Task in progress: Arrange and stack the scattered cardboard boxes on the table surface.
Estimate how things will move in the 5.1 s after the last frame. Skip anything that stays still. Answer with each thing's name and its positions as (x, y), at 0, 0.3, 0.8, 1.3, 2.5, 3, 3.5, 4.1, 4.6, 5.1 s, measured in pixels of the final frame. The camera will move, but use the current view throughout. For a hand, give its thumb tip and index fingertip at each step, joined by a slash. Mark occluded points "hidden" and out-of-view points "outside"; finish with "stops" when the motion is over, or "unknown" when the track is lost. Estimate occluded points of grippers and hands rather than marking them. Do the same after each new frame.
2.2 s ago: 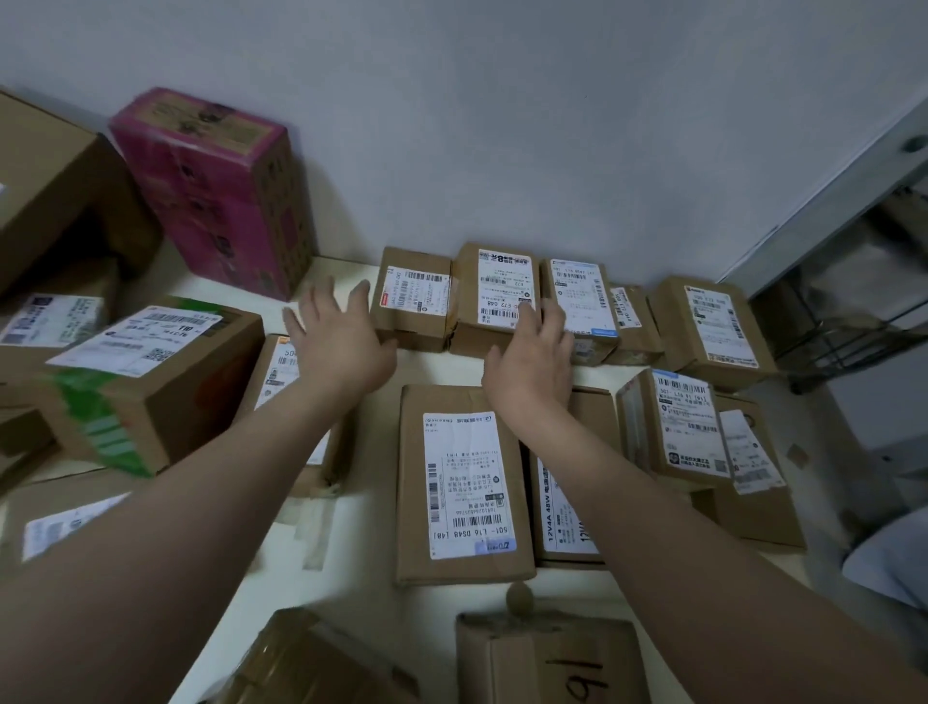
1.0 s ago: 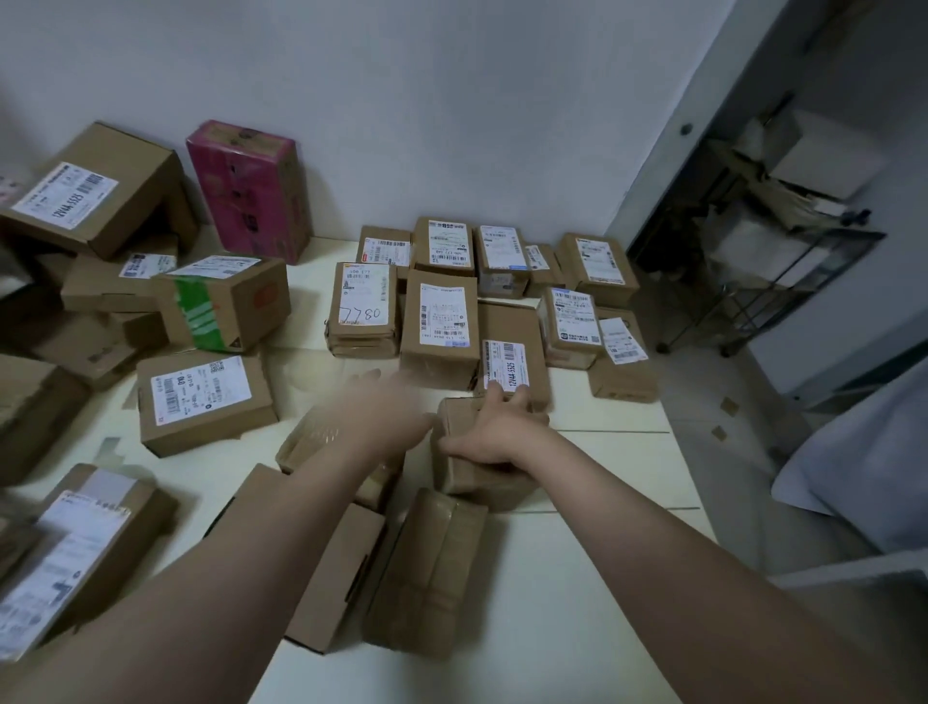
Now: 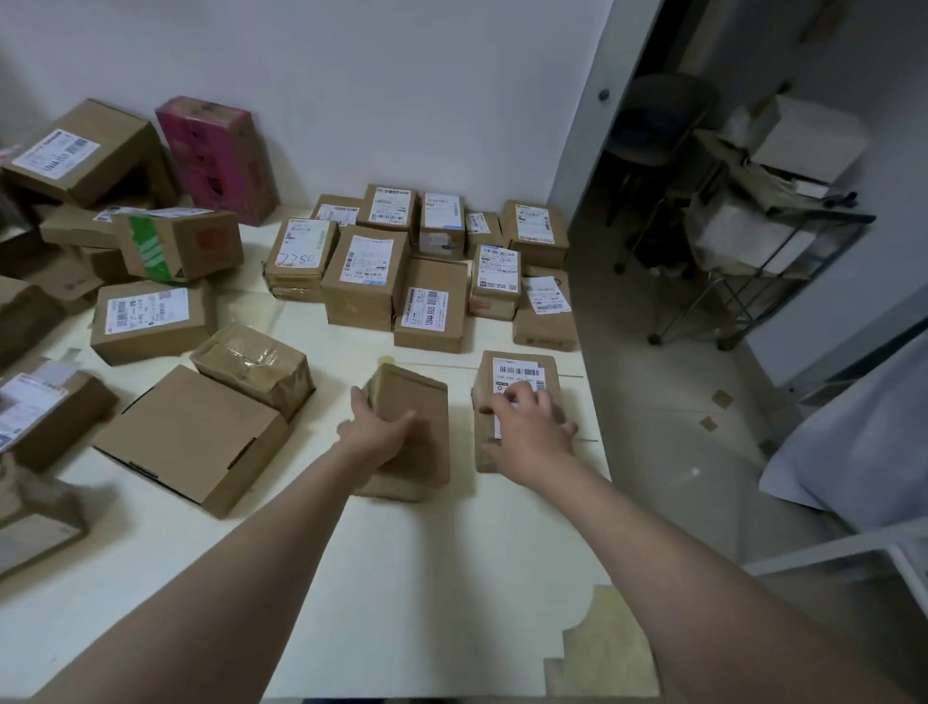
cardboard box with handwritten 16: (518, 406) (530, 401) (536, 396) (552, 390) (562, 373) stops
tall cardboard box with taped-over label: (403, 433) (444, 420) (447, 386) (486, 383) (497, 367) stops
wide cardboard mailer box: (193, 435) (193, 435) (193, 435) (193, 435) (184, 424) (199, 409) (237, 393) (283, 409) (359, 371) (365, 364)
small taped cardboard box: (254, 369) (254, 369) (254, 369) (254, 369) (268, 353) (350, 406) (359, 406) (394, 404) (438, 373) (438, 373)
left hand: (424, 405)/(357, 390) (418, 422)/(382, 378) (489, 410)/(443, 362) (471, 390)/(475, 372) (193, 493)/(208, 397) (255, 422)/(199, 372) (177, 385)/(191, 341) (237, 418)/(238, 388) (306, 399)/(304, 374) (161, 338)/(125, 305)
right hand: (486, 441)/(483, 405) (497, 426)/(510, 392) (508, 428)/(539, 375) (520, 415)/(555, 371) (245, 391)/(267, 347) (385, 420)/(358, 425) (389, 401)/(400, 416) (404, 421)/(416, 429) (397, 437)/(388, 432) (228, 381)/(241, 389)

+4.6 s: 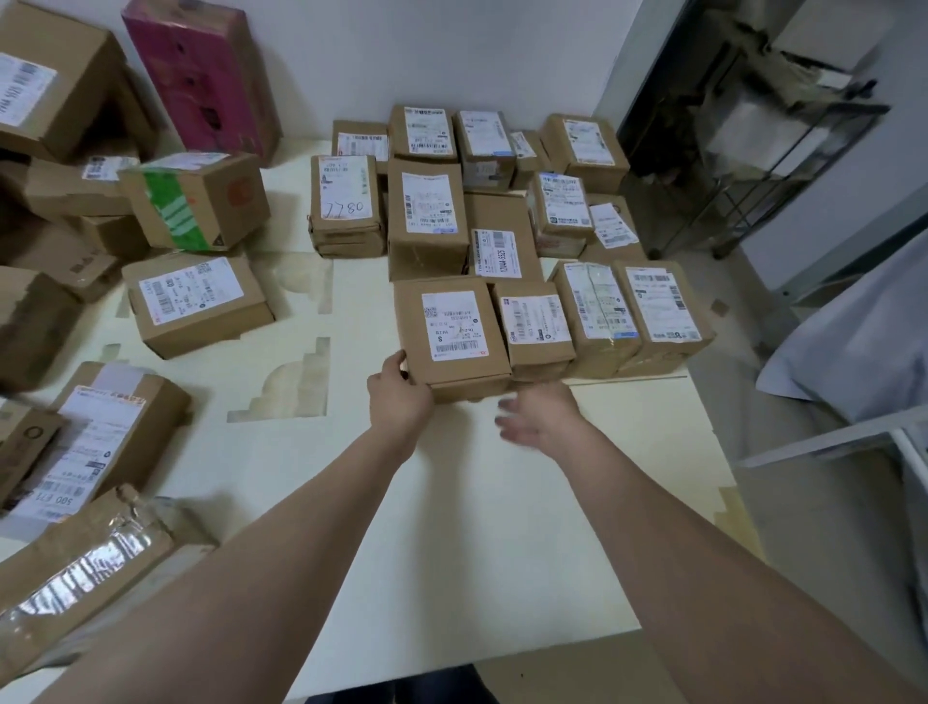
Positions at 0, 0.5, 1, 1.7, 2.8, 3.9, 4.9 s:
cardboard box with top and side labels: (197, 300) (200, 299) (273, 320) (355, 375) stops
cardboard box with green tape: (196, 202) (196, 202) (196, 202) (239, 198) (272, 248) stops
pink box: (203, 78) (203, 78) (203, 78) (203, 78) (264, 126) (253, 126) (270, 120)
left hand: (416, 375)/(400, 345) (236, 325)/(178, 289) (162, 289)/(151, 267) (215, 217)/(206, 180) (187, 83)/(199, 92) (168, 110)/(210, 140) (172, 93)/(125, 67)
right hand: (515, 402)/(501, 397) (335, 366)/(341, 372) (235, 289)/(301, 298) (227, 218)/(247, 190) (273, 118)/(272, 85) (264, 91)/(305, 72) (257, 111)/(253, 95)

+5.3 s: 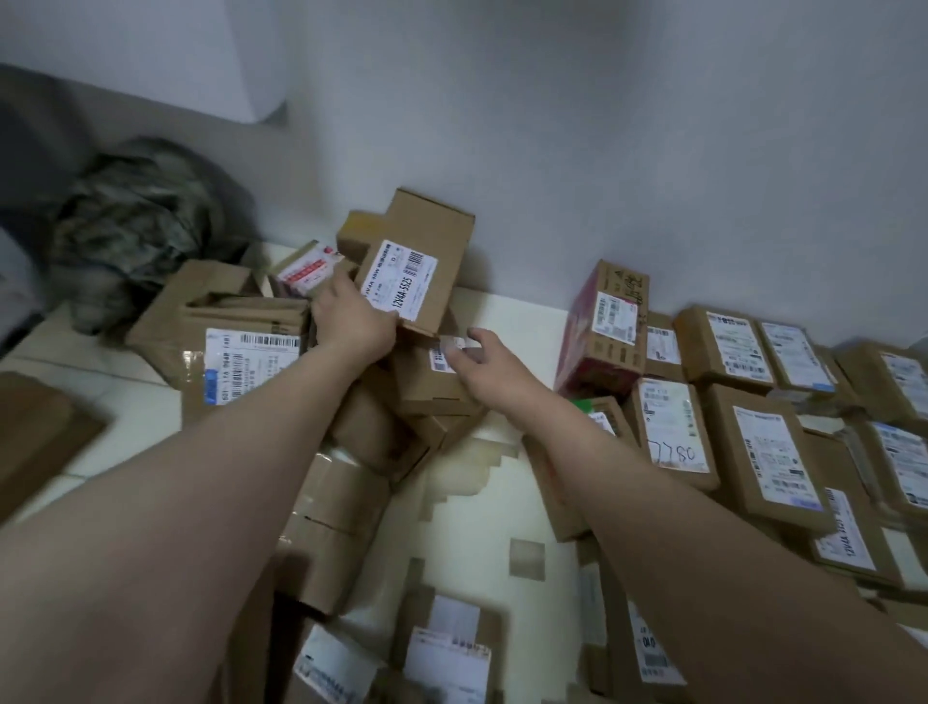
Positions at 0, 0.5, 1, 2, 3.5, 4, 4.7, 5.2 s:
flat box with 12V4A label: (413, 261) (490, 304) (523, 338) (530, 345) stops
slim cardboard box with small QR label: (432, 372) (432, 372) (426, 345) (412, 460) stops
cardboard box with yellow tape: (362, 235) (362, 235) (362, 235) (397, 255) (444, 300) (436, 299) (452, 293) (458, 304)
small box with red and white tape: (309, 271) (309, 271) (309, 271) (309, 271) (309, 271) (342, 290) (375, 293) (374, 301)
left hand: (396, 309)/(338, 270) (449, 304)/(427, 281) (479, 391)/(468, 364) (384, 245)/(339, 197) (414, 297)/(417, 278) (348, 320)/(346, 268) (346, 309)/(329, 257) (302, 340)/(283, 293)
right hand: (442, 344)/(465, 328) (500, 312)/(506, 326) (489, 380)/(498, 376) (438, 260)/(467, 264) (450, 329)/(466, 313) (413, 308)/(421, 285) (428, 325)/(442, 288) (380, 401)/(452, 384)

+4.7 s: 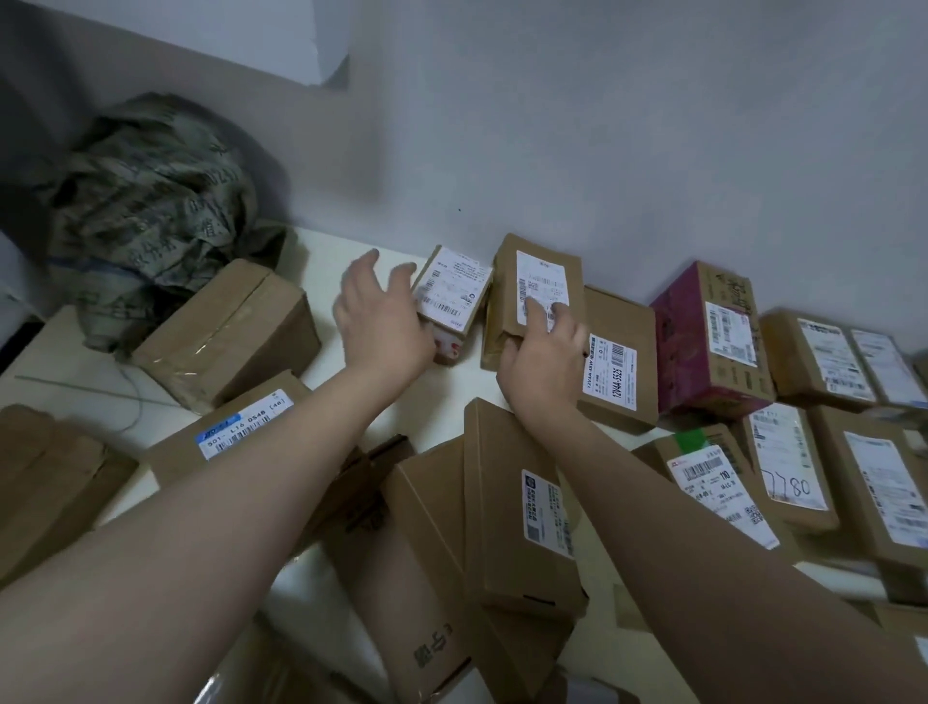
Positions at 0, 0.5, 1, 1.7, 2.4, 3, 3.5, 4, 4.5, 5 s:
slim cardboard box with small QR label: (522, 508) (521, 505) (570, 550) (598, 536) (607, 533) (592, 504) (585, 503) stops
flat box with 12V4A label: (442, 544) (442, 544) (483, 554) (471, 480) (500, 487) (492, 470) (477, 474) stops
worn box with blue-marked label: (239, 433) (239, 433) (239, 433) (239, 433) (239, 433) (239, 433) (239, 433) (239, 433) (238, 475) (269, 518)
oblong cardboard box with tape seam: (228, 335) (228, 335) (228, 335) (228, 335) (228, 335) (228, 335) (228, 335) (228, 335) (236, 328) (255, 359)
left hand: (425, 321)/(403, 258) (389, 367)/(362, 308) (453, 498)/(439, 419) (491, 548)/(429, 504) (492, 595)/(477, 526) (552, 596)/(569, 515) (525, 591)/(544, 517) (332, 423)/(282, 352) (224, 390)/(157, 325) (233, 407)/(181, 369)
right hand: (517, 340)/(532, 296) (479, 438)/(548, 411) (535, 507)/(579, 486) (600, 605)/(604, 573) (574, 571)/(572, 553) (655, 557)/(643, 525) (564, 634)/(563, 569) (380, 512)/(404, 466) (225, 440)/(307, 474) (265, 466)/(312, 472)

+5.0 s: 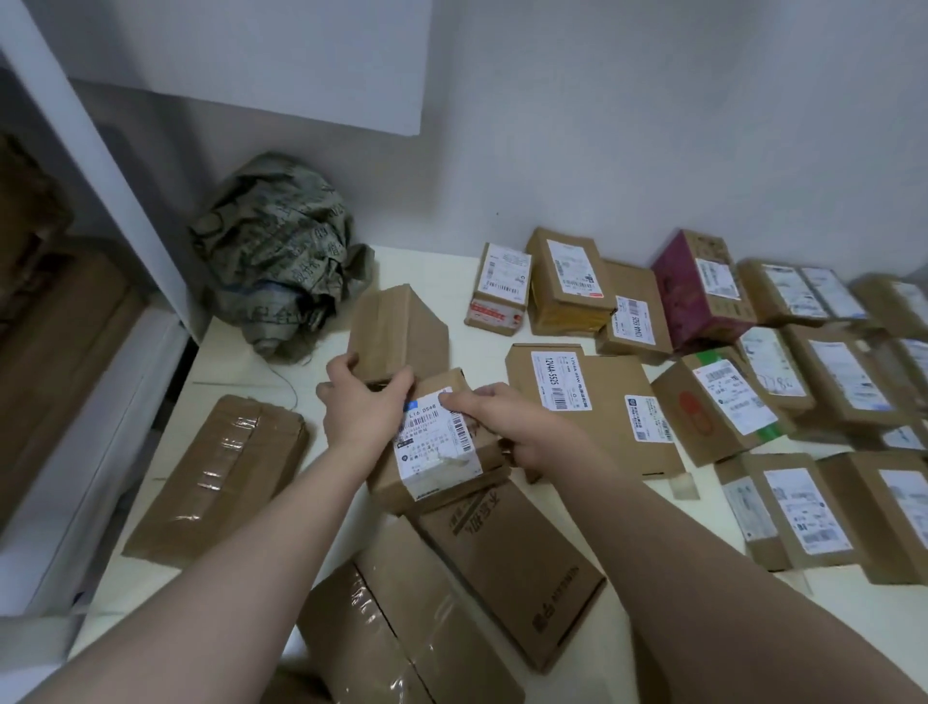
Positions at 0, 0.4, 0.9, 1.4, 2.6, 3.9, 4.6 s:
worn box with blue-marked label: (435, 443) (519, 354) (491, 389) (492, 362) (480, 389) stops
oblong cardboard box with tape seam: (397, 337) (384, 351) (392, 378) (397, 380) (396, 388) stops
long box with large label and white tape: (682, 631) (682, 631) hidden hidden (676, 610) (642, 584) (703, 561)
cardboard box with shiny clear tape: hidden hidden hidden hidden outside (750, 612) (792, 559)
left hand: (406, 365)/(351, 349) (348, 377)/(376, 385) (340, 393)/(316, 391) (371, 387)/(351, 378) (776, 693)/(652, 576) (722, 679)/(640, 593) (666, 613)/(623, 551)
right hand: (438, 400)/(454, 410) (496, 347)/(590, 288) (484, 376)/(546, 329) (513, 346)/(525, 383) (781, 681)/(841, 613) outside/(818, 657) (759, 641)/(734, 606)

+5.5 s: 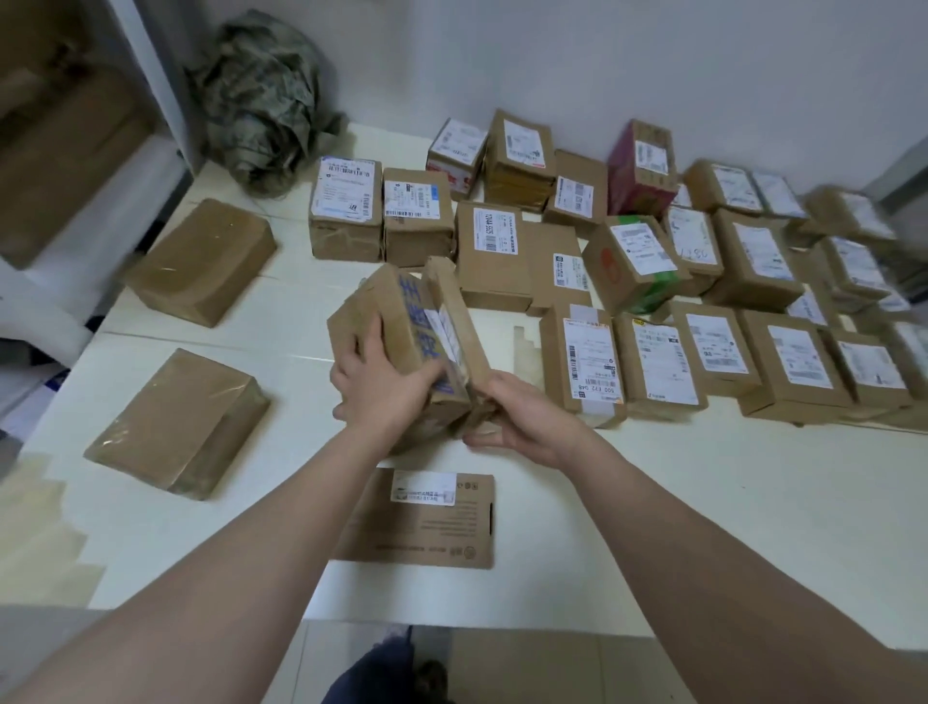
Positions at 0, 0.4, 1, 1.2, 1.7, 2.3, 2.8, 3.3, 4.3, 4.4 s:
flat printed M&G box: (458, 341) (483, 383) (492, 379) (504, 376) stops
large taped box with blue lettering: (394, 353) (386, 377) (379, 379) (401, 376) stops
flat printed box with small white sticker: (413, 518) (413, 518) (413, 518) (401, 534) (429, 516) (516, 527) (521, 513) stops
chunky tape-wrapped cardboard box: (178, 422) (178, 422) (178, 422) (178, 422) (178, 422) (178, 422) (185, 410) (310, 372) (338, 357) (334, 358)
left hand: (448, 362)/(375, 312) (360, 378)/(335, 360) (363, 407)/(335, 377) (367, 412)/(367, 379) (358, 431)/(374, 467) (473, 539)/(468, 486) (263, 425)/(194, 377) (203, 376)/(225, 351) (263, 324)/(281, 329) (249, 305)/(243, 273)
right hand: (464, 386)/(457, 384) (510, 430)/(508, 421) (486, 480)/(504, 441) (435, 581)/(464, 462) (474, 581)/(503, 475) (545, 597)/(564, 518) (438, 449)/(416, 423) (257, 364)/(275, 333) (310, 349)/(339, 325) (311, 345)/(332, 318)

